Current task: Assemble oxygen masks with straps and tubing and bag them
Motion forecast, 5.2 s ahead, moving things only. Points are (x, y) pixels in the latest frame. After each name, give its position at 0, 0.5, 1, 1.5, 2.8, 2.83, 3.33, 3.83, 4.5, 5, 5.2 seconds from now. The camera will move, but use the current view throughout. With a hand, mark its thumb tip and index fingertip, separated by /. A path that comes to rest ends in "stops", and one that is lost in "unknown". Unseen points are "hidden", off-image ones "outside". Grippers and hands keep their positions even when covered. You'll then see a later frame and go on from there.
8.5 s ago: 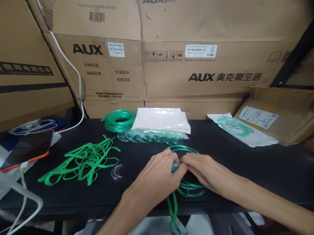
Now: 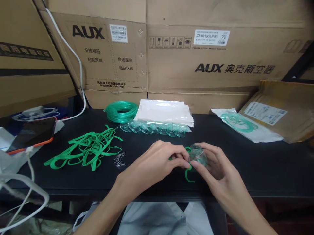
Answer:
clear green oxygen mask: (198, 157) (199, 155) (200, 157) (200, 163) (203, 158) (203, 158) (205, 157) (203, 160) (206, 162) (202, 161) (199, 162)
green elastic strap: (188, 170) (189, 159) (190, 160) (184, 155) (191, 161) (192, 161) (182, 153) (193, 159) (123, 106) hidden hidden
left hand: (189, 164)/(189, 166) (186, 159)/(184, 157) (190, 153)/(187, 152) (187, 155)/(193, 155) (191, 154)/(192, 153) (191, 154)/(192, 155) (178, 139)/(179, 141) (185, 152)/(189, 164) (128, 110)/(127, 112) (98, 126)/(96, 126) (146, 127)/(144, 128)
right hand: (193, 161)/(196, 147) (194, 158)/(195, 144) (197, 161)/(198, 149) (193, 168)/(194, 154) (199, 159)/(195, 143) (198, 160)/(195, 143) (202, 154)/(199, 142) (200, 157)/(196, 143) (207, 161)/(200, 146) (201, 161)/(194, 144) (195, 162)/(194, 144)

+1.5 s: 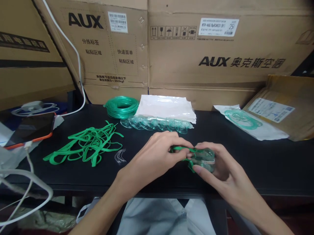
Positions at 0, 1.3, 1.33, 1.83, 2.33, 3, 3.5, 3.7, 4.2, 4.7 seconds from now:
clear green oxygen mask: (204, 160) (206, 155) (206, 155) (209, 154) (207, 157) (210, 159) (206, 159) (202, 159) (202, 152) (203, 156)
green elastic strap: (186, 151) (194, 158) (194, 158) (184, 150) (195, 156) (123, 99) hidden hidden hidden hidden
curved metal nose clip: hidden hidden hidden hidden hidden hidden hidden hidden (196, 147) (197, 156)
left hand: (189, 151)/(195, 152) (194, 151)/(195, 150) (194, 151)/(195, 151) (180, 136)/(181, 137) (188, 149)/(191, 161) (128, 104)/(127, 107) (97, 121)/(95, 121) (147, 122)/(144, 124) (200, 149)/(201, 159) (197, 154)/(204, 148)
right hand: (196, 165)/(197, 150) (202, 156)/(199, 140) (202, 157)/(198, 140) (205, 151)/(202, 139) (203, 154)/(199, 139) (211, 158)/(203, 143) (204, 158)/(197, 140) (198, 159)/(197, 141) (199, 157)/(194, 140) (200, 158)/(197, 141)

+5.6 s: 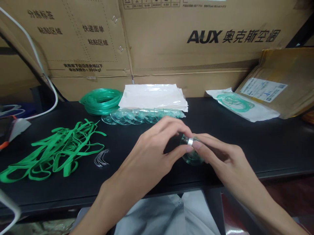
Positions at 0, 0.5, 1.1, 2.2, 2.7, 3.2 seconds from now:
clear green oxygen mask: (193, 151) (191, 147) (191, 146) (189, 147) (195, 110) (172, 117)
curved metal nose clip: (190, 142) (178, 140) (180, 143) (97, 163) hidden hidden
left hand: (190, 146)/(193, 139) (180, 148)/(186, 133) (184, 150)/(188, 139) (103, 165)/(111, 149) (162, 116)/(163, 106) (166, 118)/(168, 110)
right hand: (191, 144)/(182, 136) (188, 152)/(188, 136) (192, 147)/(187, 139) (185, 149)/(187, 139) (197, 112)/(190, 104) (179, 117)/(174, 109)

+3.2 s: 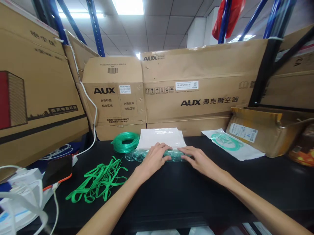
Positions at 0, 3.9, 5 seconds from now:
clear oxygen mask with green strap: (226, 141) (204, 170) (176, 178)
coiled green tubing: (228, 142) (214, 179) (186, 196)
white and clear packaging bag: (233, 145) (163, 138) (161, 139)
left hand: (171, 156)/(173, 150) (165, 141)/(163, 138) (182, 179)/(180, 182)
right hand: (180, 155)/(177, 149) (231, 171)/(226, 173) (186, 179)/(183, 183)

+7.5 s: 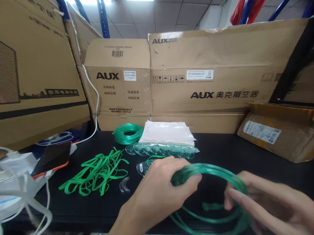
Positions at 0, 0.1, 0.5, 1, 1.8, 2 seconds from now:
coiled green tubing: (209, 199) (203, 190) (190, 187) (174, 155) (127, 130) (127, 130)
left hand: (197, 177)/(187, 188) (189, 166)/(181, 177) (180, 157)/(170, 169) (162, 142)/(155, 157) (117, 124)/(113, 124) (121, 122)/(116, 124)

